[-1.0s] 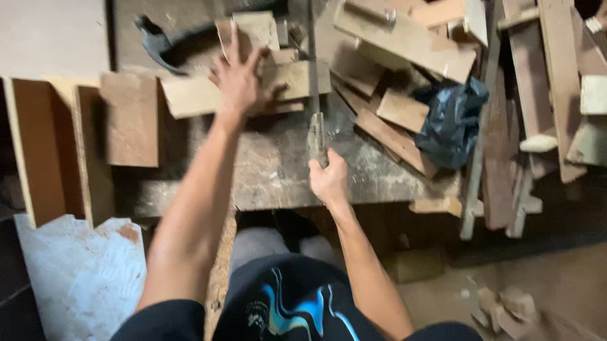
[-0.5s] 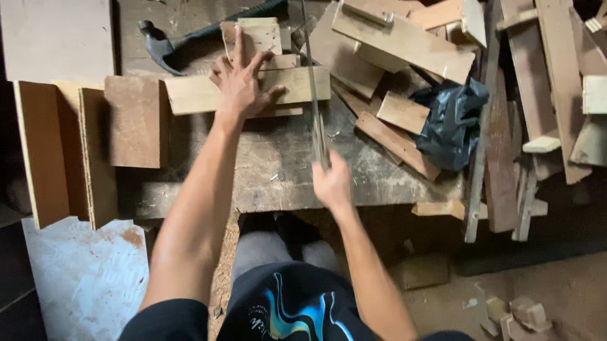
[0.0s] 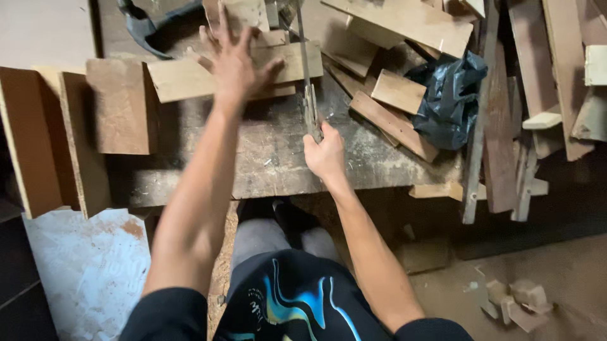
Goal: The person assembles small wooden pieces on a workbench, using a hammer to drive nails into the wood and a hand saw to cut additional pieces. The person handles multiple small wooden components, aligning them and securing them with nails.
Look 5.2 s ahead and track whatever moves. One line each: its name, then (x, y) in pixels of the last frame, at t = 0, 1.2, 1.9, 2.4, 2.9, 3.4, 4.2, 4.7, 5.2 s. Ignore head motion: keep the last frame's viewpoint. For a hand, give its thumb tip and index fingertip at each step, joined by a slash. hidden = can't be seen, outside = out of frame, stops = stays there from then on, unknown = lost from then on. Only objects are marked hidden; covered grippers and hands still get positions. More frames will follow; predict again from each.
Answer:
hand saw with wooden handle: (306, 68) (303, 75) (297, 75) (309, 50) (308, 80) (306, 58) (306, 78) (307, 64) (309, 57)
pale wooden plank: (235, 71) (235, 76) (224, 58) (236, 58) (236, 67) (239, 63) (236, 68) (239, 61) (237, 52)
left hand: (282, 62)/(254, 27) (285, 69)/(252, 33) (276, 54)/(247, 16) (285, 48)/(250, 14) (285, 55)/(254, 23) (285, 52)/(252, 21) (286, 56)/(255, 22) (287, 57)/(259, 21) (286, 41)/(252, 5)
right hand: (309, 139)/(313, 128) (309, 139)/(312, 125) (301, 130)/(311, 120) (308, 124)/(308, 115) (315, 133)/(316, 121) (312, 134)/(315, 120) (312, 129)/(313, 120) (315, 133)/(317, 124) (312, 129)/(313, 120)

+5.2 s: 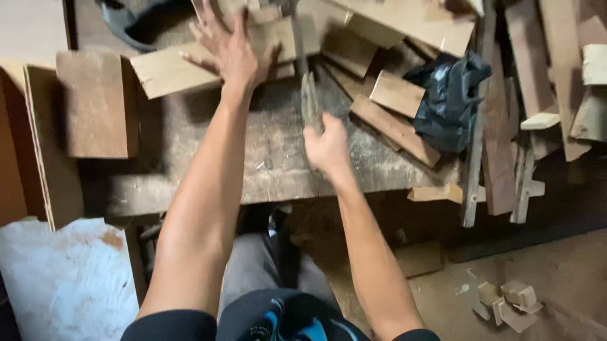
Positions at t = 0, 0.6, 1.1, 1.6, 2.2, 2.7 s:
hand saw with wooden handle: (303, 63) (300, 56) (303, 60) (298, 77) (301, 83) (301, 83)
pale wooden plank: (226, 57) (219, 59) (226, 72) stops
left hand: (278, 45)/(241, 7) (266, 32)/(243, 13) (267, 26)/(260, 10) (263, 33)/(260, 14) (258, 27)/outside (232, 117)/(189, 62)
right hand: (308, 138)/(309, 128) (309, 129)/(309, 121) (306, 138)/(306, 128) (301, 141)/(302, 126) (305, 149)/(307, 140) (311, 162)/(311, 148)

